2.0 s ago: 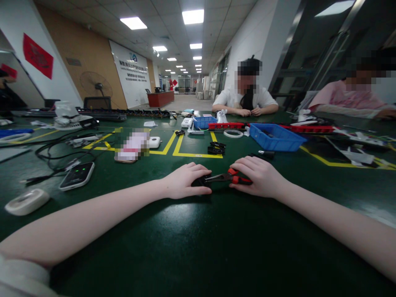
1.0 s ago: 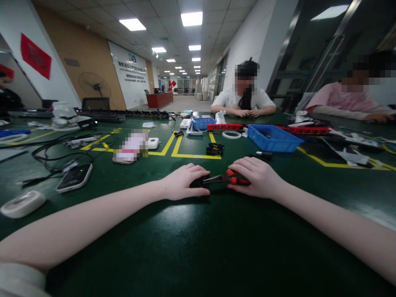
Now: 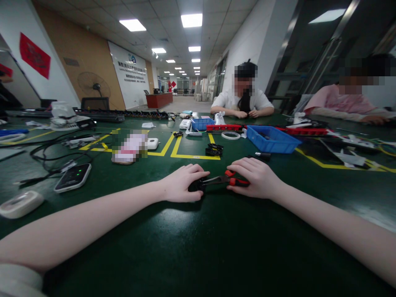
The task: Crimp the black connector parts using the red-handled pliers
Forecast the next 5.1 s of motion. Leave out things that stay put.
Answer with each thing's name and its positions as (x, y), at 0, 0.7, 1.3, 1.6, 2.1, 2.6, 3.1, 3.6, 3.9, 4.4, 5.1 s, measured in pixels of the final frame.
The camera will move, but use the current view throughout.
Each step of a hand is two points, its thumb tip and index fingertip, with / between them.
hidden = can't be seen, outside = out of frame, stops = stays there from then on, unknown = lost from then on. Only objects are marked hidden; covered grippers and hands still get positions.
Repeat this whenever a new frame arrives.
left hand: (202, 194)/(211, 174) (207, 201)/(211, 176) (207, 198)/(206, 184) (207, 198)/(205, 186) (207, 196)/(205, 186) (207, 196)/(204, 186) (207, 195)/(204, 186) (206, 198)/(205, 186) (205, 198)/(207, 185) (205, 197)/(208, 188) (204, 194)/(207, 187)

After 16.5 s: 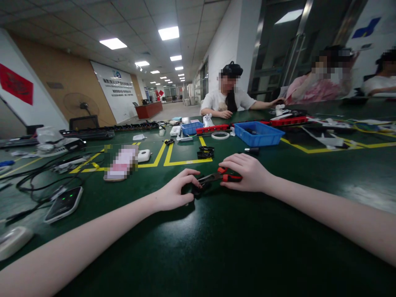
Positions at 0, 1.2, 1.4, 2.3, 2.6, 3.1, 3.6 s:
black connector part: (197, 189) (191, 184) (192, 184) (189, 184) (190, 184) stops

